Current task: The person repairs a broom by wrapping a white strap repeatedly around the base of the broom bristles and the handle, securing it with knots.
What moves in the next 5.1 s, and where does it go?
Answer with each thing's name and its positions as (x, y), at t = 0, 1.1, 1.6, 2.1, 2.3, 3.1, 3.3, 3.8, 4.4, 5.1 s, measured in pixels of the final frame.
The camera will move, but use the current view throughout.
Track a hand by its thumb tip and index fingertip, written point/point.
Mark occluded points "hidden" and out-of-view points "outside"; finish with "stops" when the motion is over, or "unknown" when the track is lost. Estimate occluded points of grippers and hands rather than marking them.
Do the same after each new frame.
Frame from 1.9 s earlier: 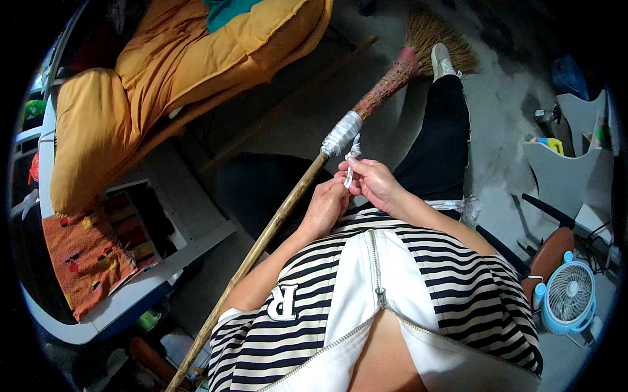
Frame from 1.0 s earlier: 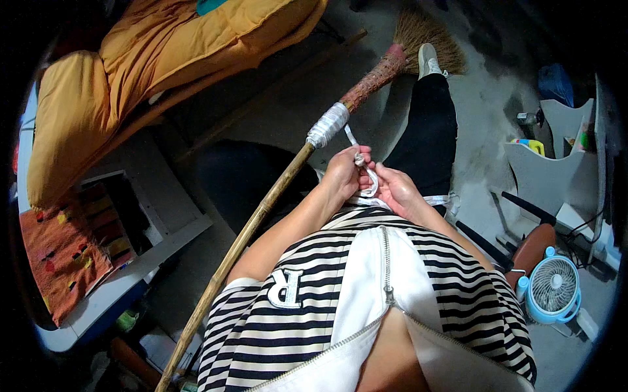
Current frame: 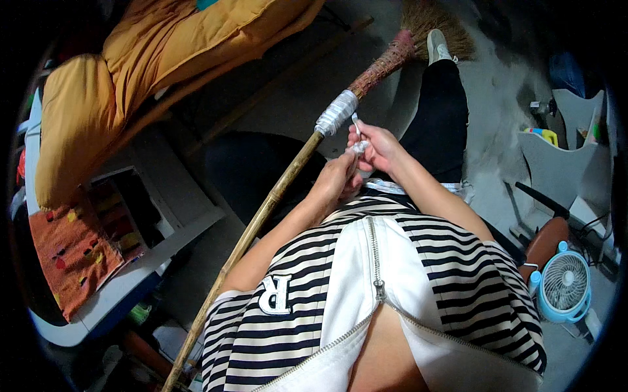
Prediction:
straw broom with bamboo handle: (359, 87) (359, 87) (359, 87) (359, 87) (359, 87) (386, 61) (361, 87) (353, 92) (356, 92) (358, 101)
white cloth strap: (359, 146) (373, 168) (406, 137) (400, 155) (419, 161) (412, 85) (390, 122) (376, 120) (343, 75) (395, 101)
left hand: (356, 157)/(366, 172) (363, 108)/(370, 111) (383, 136)/(393, 118) (379, 144)/(377, 140) (397, 143)/(394, 139) (402, 86)/(405, 85) (361, 105)/(348, 89) (346, 114)/(335, 103) (351, 86)/(343, 92) (343, 117)/(338, 129)
right hand: (361, 120)/(353, 126) (376, 147)/(368, 159) (421, 149)/(418, 166) (437, 133)/(440, 161) (463, 142)/(465, 172) (382, 107)/(379, 101) (375, 89)/(375, 98) (385, 80)/(385, 93) (346, 54)/(358, 56) (349, 124)/(346, 123)

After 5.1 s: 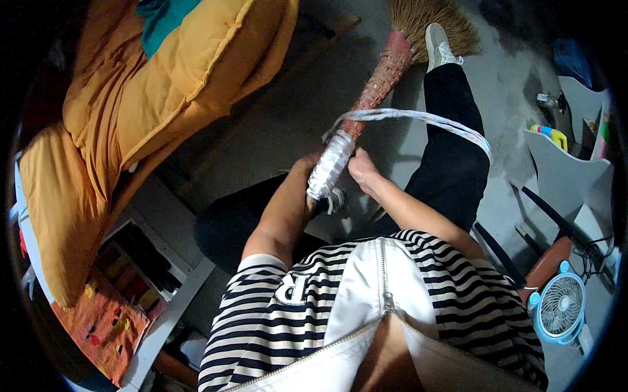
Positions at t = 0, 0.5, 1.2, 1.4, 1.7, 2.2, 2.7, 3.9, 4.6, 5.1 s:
straw broom with bamboo handle: (351, 126) (363, 125) (344, 107) (346, 104) (344, 100) (347, 99) (346, 108) (343, 109) (346, 109) (347, 103)
white cloth strap: (392, 114) (401, 117) (396, 137) (427, 165) (487, 197) (424, 181) (386, 120) (347, 71) (397, 93) (324, 107)
left hand: (336, 144)/(333, 153) (352, 142)/(348, 147) (335, 139)/(319, 113) (337, 129)/(326, 105) (337, 121)/(323, 109) (344, 113)/(330, 108) (337, 131)/(320, 118) (318, 106)/(315, 115) (312, 100)/(308, 93) (294, 81)/(303, 87)
right hand: (344, 156)/(341, 153) (367, 154)/(370, 159) (447, 151)/(420, 148) (508, 189)/(480, 171) (574, 243)/(571, 240) (504, 223)/(514, 199) (385, 83)/(380, 101) (358, 34)/(362, 53) (352, 140)/(350, 143) (343, 117)/(347, 113)

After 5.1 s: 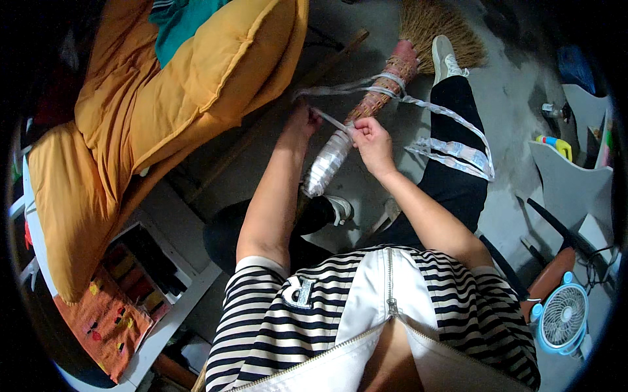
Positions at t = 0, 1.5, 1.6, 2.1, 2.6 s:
straw broom with bamboo handle: (356, 117) (360, 124) (359, 122) (354, 129) (356, 128)
white cloth strap: (334, 120) (381, 128) (373, 133) (378, 145) (394, 130)
left hand: (305, 94)/(314, 99) (353, 164)/(340, 145) (353, 162)/(336, 146) (348, 155)/(330, 145) (348, 136)/(337, 134)
right hand: (352, 130)/(356, 126) (372, 140)/(373, 147) (383, 118)/(377, 133) (390, 132)/(386, 150) (425, 110)/(409, 122)

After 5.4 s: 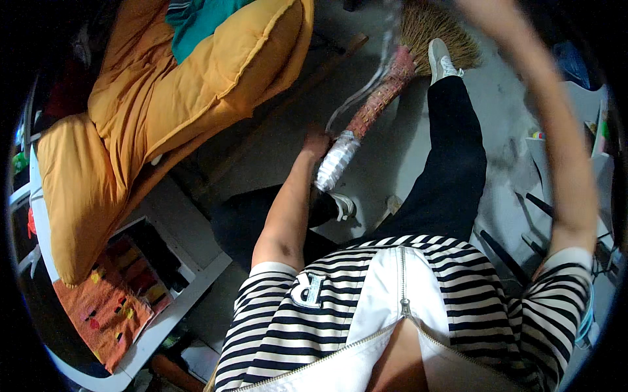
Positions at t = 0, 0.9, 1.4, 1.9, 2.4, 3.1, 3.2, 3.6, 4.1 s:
straw broom with bamboo handle: (357, 125) (356, 130) (360, 133) (364, 150) (355, 132) stops
white cloth strap: (378, 76) (365, 154) (368, 156) (357, 141) (382, 94) (344, 67) (330, 62) (336, 107) (334, 115)
left hand: (324, 140)/(319, 139) (353, 159)/(340, 149) (342, 155)/(328, 151) (355, 146)/(331, 146) (343, 122)/(335, 133) (335, 133)/(326, 139) (335, 142)/(329, 147) (321, 169)/(320, 164) (332, 157)/(330, 165)
right hand: (401, 50)/(398, 46) (371, 153)/(376, 151) (383, 120)/(383, 138) (345, 107)/(347, 125) (406, 65)/(422, 74) outside (394, 28)/(390, 42) (345, 162)/(343, 160) (348, 170)/(347, 165)

